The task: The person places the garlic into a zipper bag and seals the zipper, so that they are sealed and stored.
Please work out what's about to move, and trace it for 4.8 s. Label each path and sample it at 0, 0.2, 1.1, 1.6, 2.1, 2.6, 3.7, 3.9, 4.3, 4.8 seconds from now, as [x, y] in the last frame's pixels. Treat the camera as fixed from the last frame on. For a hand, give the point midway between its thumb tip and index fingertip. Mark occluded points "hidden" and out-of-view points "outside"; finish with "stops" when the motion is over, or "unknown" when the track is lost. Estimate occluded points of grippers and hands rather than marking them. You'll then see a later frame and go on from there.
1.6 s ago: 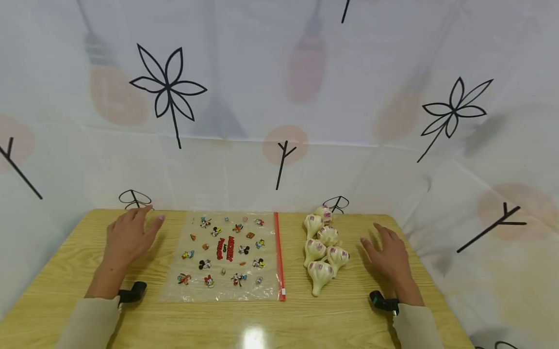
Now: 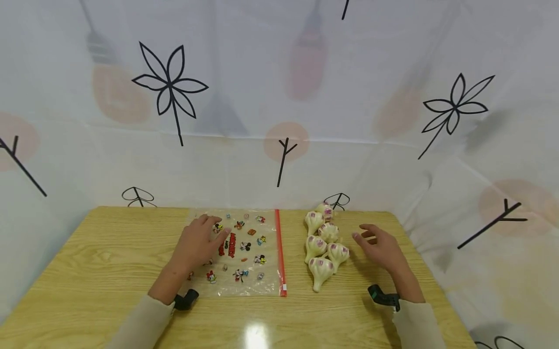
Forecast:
left hand: [231, 226] [237, 229] [278, 238] [290, 240] [292, 244] [294, 244] [291, 248] [289, 247] stops
right hand: [364, 231] [364, 232] [356, 235] [352, 236] [345, 235] [323, 240] [294, 253] [292, 255] stops

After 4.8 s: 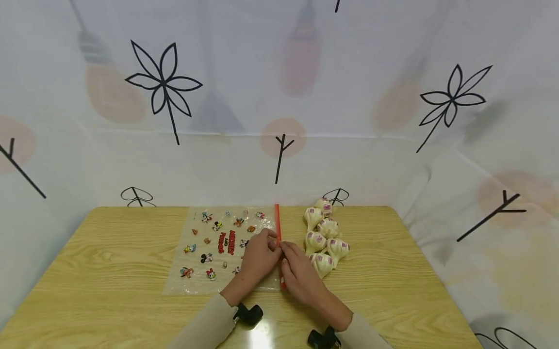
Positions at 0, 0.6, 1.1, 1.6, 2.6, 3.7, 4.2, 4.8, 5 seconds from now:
left hand: [286, 242] [284, 241] [283, 240] [282, 239] [266, 244] [279, 256] stops
right hand: [289, 251] [285, 255] [282, 259] [279, 264] [276, 263] [284, 257] [291, 255] [319, 248] [323, 250]

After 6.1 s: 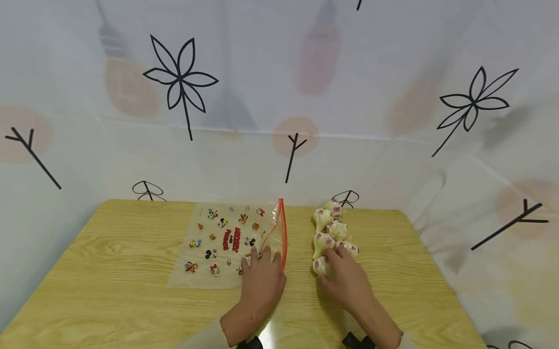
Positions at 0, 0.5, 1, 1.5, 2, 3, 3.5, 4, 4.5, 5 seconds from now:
white garlic bulb with purple marks: [322, 265] [310, 254] [289, 242] [276, 236] [262, 225] [260, 218] stops
right hand: [329, 268] [316, 254] [298, 242] [283, 234] [278, 226] [280, 228] [286, 234] [302, 243] [330, 246] [358, 244]

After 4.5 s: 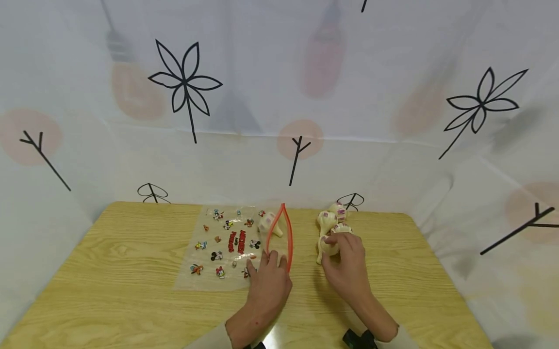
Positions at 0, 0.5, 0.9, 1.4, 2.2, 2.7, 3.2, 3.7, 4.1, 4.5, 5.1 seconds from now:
white garlic bulb with purple marks: [351, 255] [351, 255] [351, 255] [352, 253] [359, 242] [335, 235] [311, 233] [289, 234] [284, 232] [282, 226] [276, 221]
right hand: [335, 249] [363, 247] [364, 251] [362, 255] [367, 244] [343, 235] [321, 234] [298, 233] [294, 230] [293, 227] [289, 223]

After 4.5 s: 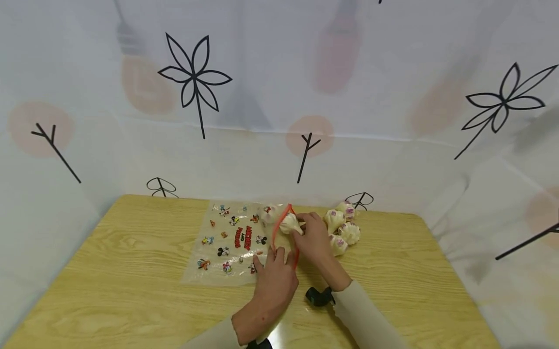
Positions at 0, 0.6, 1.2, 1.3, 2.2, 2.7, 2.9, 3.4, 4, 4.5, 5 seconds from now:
white garlic bulb with purple marks: [289, 224] [284, 219] [267, 220] stops
white garlic bulb with purple marks: [338, 245] [338, 245] [338, 245] [338, 245] [338, 245] [338, 245] [338, 245] [338, 245] [333, 246] [330, 245] [326, 244]
right hand: [301, 225] [296, 221] [292, 227] [293, 226] [309, 235] [317, 238] [323, 240] [340, 239] [346, 241] [340, 243] [334, 246]

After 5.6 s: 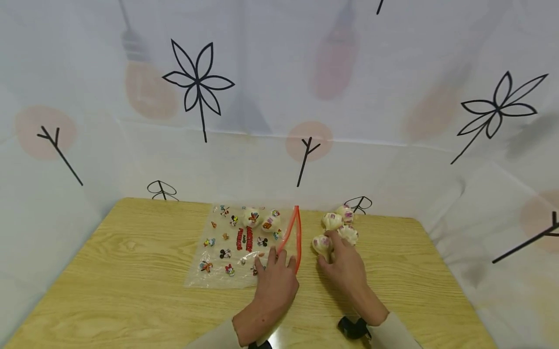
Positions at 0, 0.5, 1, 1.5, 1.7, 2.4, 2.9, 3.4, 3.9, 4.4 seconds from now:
white garlic bulb with purple marks: [321, 245] [321, 244] [312, 243] [300, 241] [300, 238] [285, 228] [279, 225] stops
right hand: [331, 246] [332, 246] [322, 243] [309, 238] [311, 236] [301, 234] [298, 237] [299, 235] [303, 236] [323, 243]

